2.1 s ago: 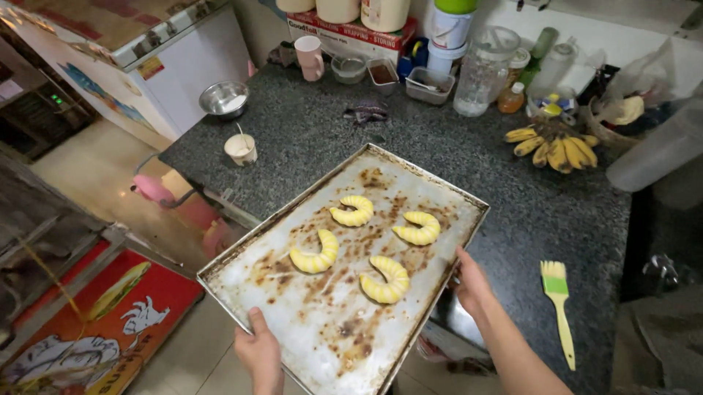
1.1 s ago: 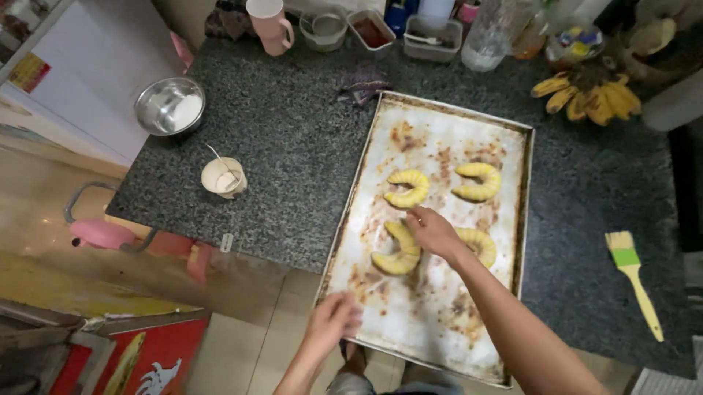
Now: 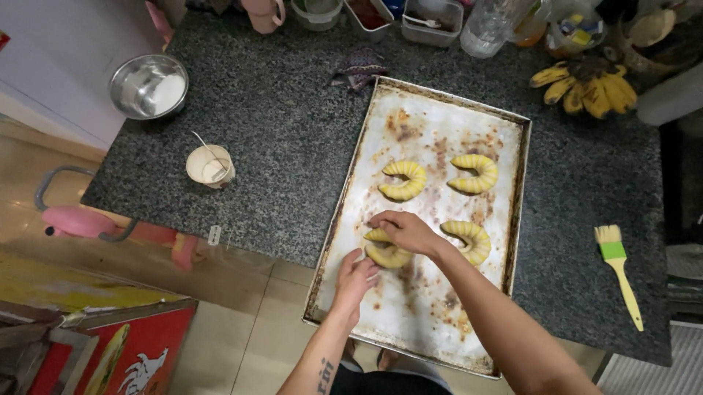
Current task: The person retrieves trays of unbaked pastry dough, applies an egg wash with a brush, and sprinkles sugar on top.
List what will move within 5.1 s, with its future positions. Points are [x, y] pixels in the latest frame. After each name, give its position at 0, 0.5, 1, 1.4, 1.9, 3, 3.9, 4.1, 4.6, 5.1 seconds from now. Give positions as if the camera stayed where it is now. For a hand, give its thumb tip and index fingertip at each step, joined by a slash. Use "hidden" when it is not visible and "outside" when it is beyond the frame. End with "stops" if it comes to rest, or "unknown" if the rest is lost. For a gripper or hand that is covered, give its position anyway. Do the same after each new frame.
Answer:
left hand: [367, 260]/[357, 250] [357, 257]/[356, 242] [368, 237]/[375, 219] [366, 235]/[371, 218] [453, 225]/[458, 216] [458, 185]/[456, 186] [472, 160]/[468, 164] [465, 159]/[461, 159] [396, 154]/[397, 155] [399, 155]/[397, 161]
right hand: [384, 226]/[371, 225] [393, 218]/[381, 212] [452, 230]/[446, 215] [526, 262]/[528, 253] [481, 273]/[469, 276] [515, 210]/[503, 212] [494, 188]/[475, 200] [492, 194]/[471, 205] [424, 197]/[410, 211] [406, 189]/[394, 200]

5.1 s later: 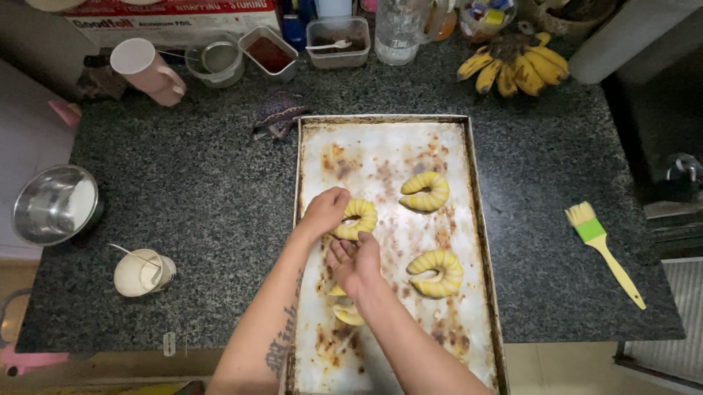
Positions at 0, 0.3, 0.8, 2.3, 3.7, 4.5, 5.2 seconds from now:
crescent of raw pastry dough: [357, 219] [356, 221] [355, 249] hidden hidden hidden hidden
left hand: [345, 194]/[348, 197] [338, 204]/[336, 197] [354, 305]/[351, 256] unknown
right hand: [361, 230]/[356, 238] [370, 226]/[361, 243] [338, 245]/[311, 249] outside outside outside outside

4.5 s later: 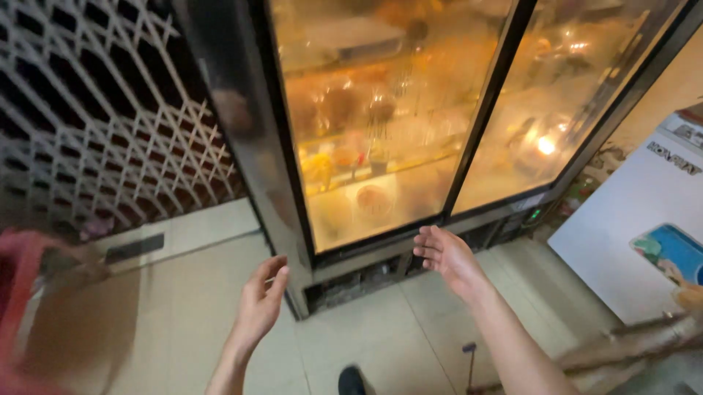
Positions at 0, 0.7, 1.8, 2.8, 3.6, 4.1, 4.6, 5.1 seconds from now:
white cup of egg wash: hidden hidden [376, 150] [376, 150] [376, 150] [370, 147] [363, 170] [328, 194]
piping bag of green filling: hidden hidden outside [408, 56] [442, 248] [439, 242] [408, 236] [370, 243]
sliding glass display fridge door: [384, 121] [445, 125] [528, 71] [516, 153] [516, 153] [516, 153] [475, 137] [442, 145]
left hand: [285, 273]/[284, 258] [355, 177]/[326, 165] outside [383, 94]/[373, 63] [364, 219]/[355, 226] [354, 231]/[354, 235] [334, 293]/[334, 285] [306, 305]/[300, 292]
right hand: [436, 229]/[422, 232] [403, 172]/[393, 176] [437, 164]/[423, 165] [446, 96]/[409, 85] [437, 260]/[433, 248] [436, 253]/[435, 232] [407, 247]/[400, 222] [367, 251]/[362, 230]

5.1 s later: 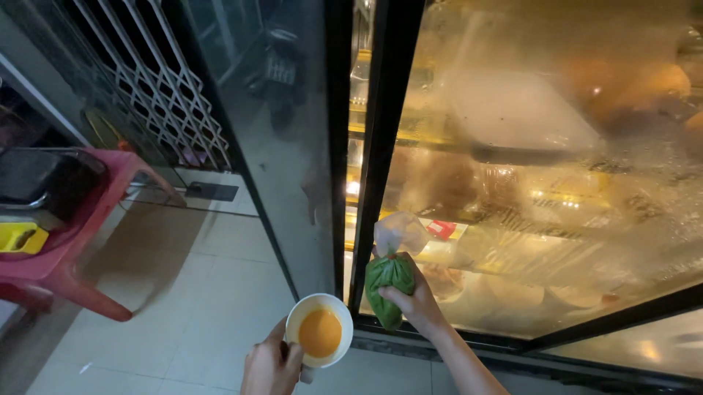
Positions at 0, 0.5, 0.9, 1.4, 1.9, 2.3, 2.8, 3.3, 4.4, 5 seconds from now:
white cup of egg wash: [320, 330] [259, 275] [273, 355] hidden hidden hidden hidden hidden hidden hidden
piping bag of green filling: [390, 283] [380, 258] [428, 299] outside outside outside outside hidden hidden hidden
sliding glass display fridge door: [527, 176] [511, 167] [408, 155] [408, 155] hidden hidden hidden hidden hidden hidden
left hand: [293, 349]/[290, 323] [288, 337]/[287, 316] [307, 333]/[315, 312] outside/[459, 379] outside outside outside unknown
right hand: [385, 293]/[383, 261] [377, 261]/[378, 237] [427, 297]/[425, 279] outside outside outside outside unknown

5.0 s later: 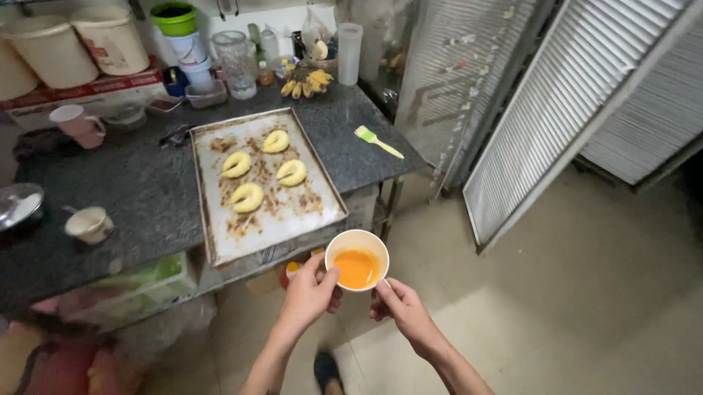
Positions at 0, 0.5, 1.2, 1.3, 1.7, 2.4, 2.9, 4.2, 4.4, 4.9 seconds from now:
yellow and green pastry brush: [378, 142] [378, 142] [388, 155] [386, 155] [359, 139] [375, 155] [355, 119] [345, 104] [329, 110] [172, 139]
white cup of egg wash: [357, 261] [412, 182] [459, 136] [457, 135] [422, 128] [415, 137] [408, 140] [347, 148] [327, 154] [295, 170]
left hand: [334, 271]/[334, 258] [354, 183]/[355, 177] [393, 166]/[392, 165] [389, 164]/[388, 163] [359, 147]/[361, 153] [376, 167]/[377, 170] [351, 129]/[353, 133] [339, 125]/[335, 129] [319, 134]/[318, 125] [174, 148]/[180, 152]
right hand: [382, 282]/[375, 301] [431, 198]/[424, 211] [478, 142]/[473, 156] [475, 142]/[471, 154] [440, 132]/[440, 146] [433, 141]/[432, 153] [426, 147]/[428, 157] [364, 153]/[373, 161] [343, 160]/[351, 168] [315, 177]/[311, 187]

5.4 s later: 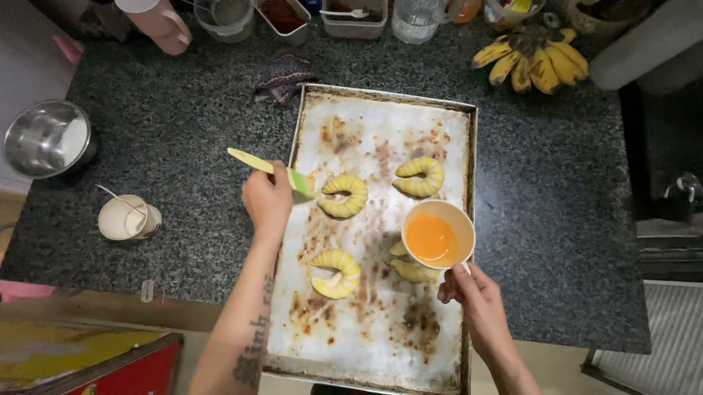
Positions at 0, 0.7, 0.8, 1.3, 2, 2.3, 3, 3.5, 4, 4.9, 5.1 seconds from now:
yellow and green pastry brush: [275, 172] [275, 204] [332, 220] [348, 230] [368, 242] [364, 234] [378, 231] [404, 259] [419, 315] [308, 255] [269, 265]
white cup of egg wash: [438, 235] [440, 233] [442, 229] [453, 232] [449, 234] [451, 236] [446, 260] [416, 291] [413, 290] [436, 271] [438, 271]
left hand: [278, 166]/[278, 172] [280, 196]/[288, 201] [335, 218]/[347, 212] [334, 199]/[347, 183] [364, 232]/[368, 232] [358, 230]/[369, 225] [399, 235]/[396, 229] [422, 274]/[393, 295] [421, 302]/[417, 293] [313, 251]/[316, 246] [272, 258]/[274, 271]
right hand: [458, 267]/[447, 283] [464, 264]/[452, 282] [465, 261]/[455, 279] [475, 265]/[462, 281] [473, 266]/[461, 281] [472, 269]/[459, 285] [472, 293]/[467, 313] [440, 320]/[443, 341] [438, 316]/[438, 337] [468, 301]/[466, 324] [471, 302]/[468, 324]

